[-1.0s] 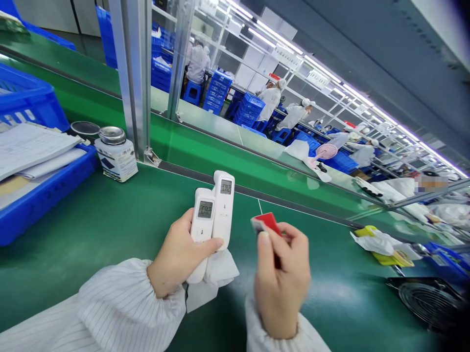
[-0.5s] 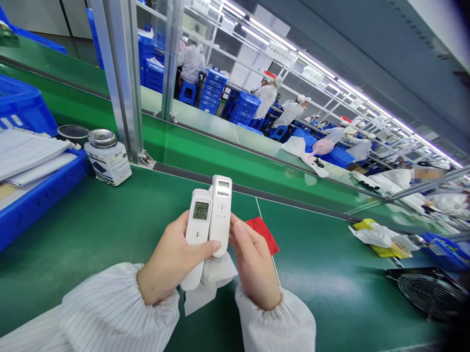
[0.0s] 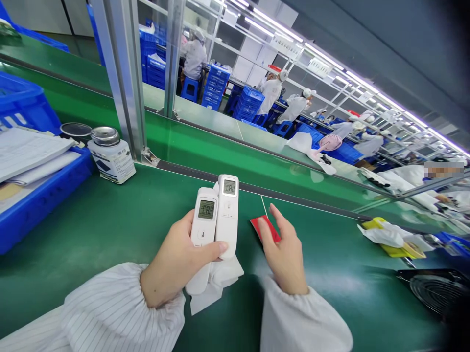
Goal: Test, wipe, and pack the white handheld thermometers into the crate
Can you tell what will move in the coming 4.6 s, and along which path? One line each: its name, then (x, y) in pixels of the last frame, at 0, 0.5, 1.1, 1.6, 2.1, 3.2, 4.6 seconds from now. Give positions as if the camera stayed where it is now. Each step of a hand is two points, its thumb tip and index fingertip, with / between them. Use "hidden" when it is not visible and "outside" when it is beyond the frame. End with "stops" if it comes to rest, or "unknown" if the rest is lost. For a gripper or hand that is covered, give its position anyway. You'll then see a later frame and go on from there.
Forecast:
white handheld thermometer: (228, 215) (227, 215) (224, 204) (221, 205) (222, 212) (230, 216) (232, 236)
red cloth: (264, 230) (283, 247) (242, 238) (242, 231) (254, 229) (273, 242) (273, 242)
left hand: (227, 241)/(219, 221) (227, 240)/(221, 220) (222, 239)/(219, 225) (221, 238)/(217, 223) (220, 237)/(215, 219) (226, 244)/(221, 222) (180, 188)/(216, 213)
right hand: (258, 223)/(264, 208) (262, 250)/(279, 224) (234, 250)/(227, 234) (234, 242)/(227, 231) (254, 237)/(246, 225) (260, 212)/(227, 208) (248, 214)/(227, 224)

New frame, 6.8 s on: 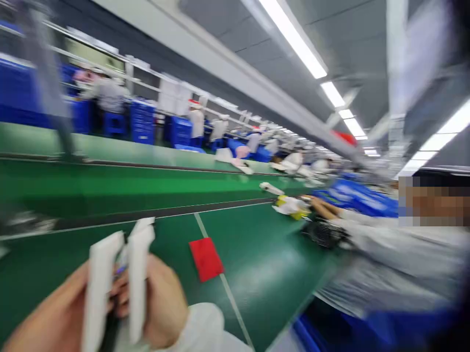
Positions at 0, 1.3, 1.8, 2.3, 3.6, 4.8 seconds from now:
white handheld thermometer: hidden (43, 273) (63, 293) outside outside outside
white handheld thermometer: hidden (160, 262) (101, 291) outside outside outside
white wiping cloth: (133, 349) (133, 349) (133, 349) (86, 291) outside outside

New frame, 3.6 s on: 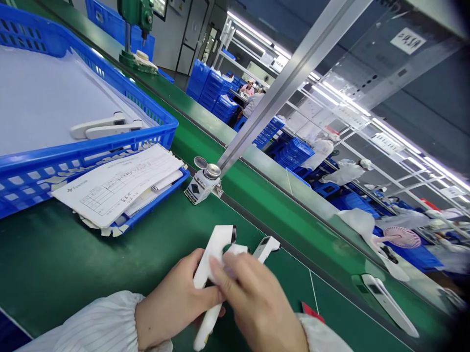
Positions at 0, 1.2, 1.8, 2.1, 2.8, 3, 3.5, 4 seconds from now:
white handheld thermometer: (211, 254) (214, 270) (216, 275) (220, 271) (217, 268) (217, 266) (220, 267) (218, 271)
white handheld thermometer: (214, 305) (223, 302) (226, 302) (220, 329) (224, 313) (225, 309) (231, 301) (227, 300)
white wiping cloth: (229, 256) (234, 250) (235, 252) (234, 280) (239, 271) (238, 270) (268, 246) (236, 263)
left hand: (230, 286)/(222, 269) (232, 301)/(226, 284) (234, 307)/(228, 288) (235, 310)/(229, 289) (234, 307)/(229, 285) (233, 307)/(228, 285) (235, 307)/(226, 286) (231, 303)/(224, 286)
right hand: (233, 273)/(214, 254) (234, 284)/(214, 262) (234, 284)/(216, 261) (243, 295)/(222, 273) (244, 292)/(223, 272) (244, 293)/(221, 274) (279, 266)/(261, 236) (244, 280)/(224, 253)

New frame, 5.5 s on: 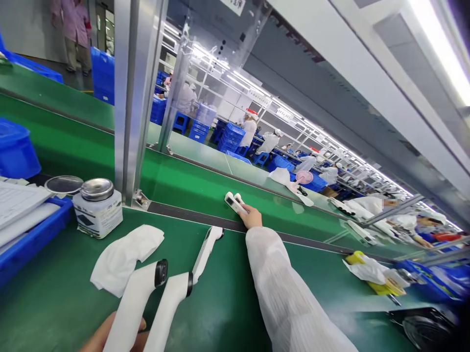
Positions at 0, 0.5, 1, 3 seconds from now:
white handheld thermometer: hidden (130, 294) (202, 297) (201, 325)
white handheld thermometer: hidden (157, 320) (217, 342) outside
pair of white thermometers: (237, 204) (246, 235) (248, 261) (248, 261)
right hand: (237, 209)/(240, 207) (250, 242)/(249, 241) (245, 342)/(237, 291) outside

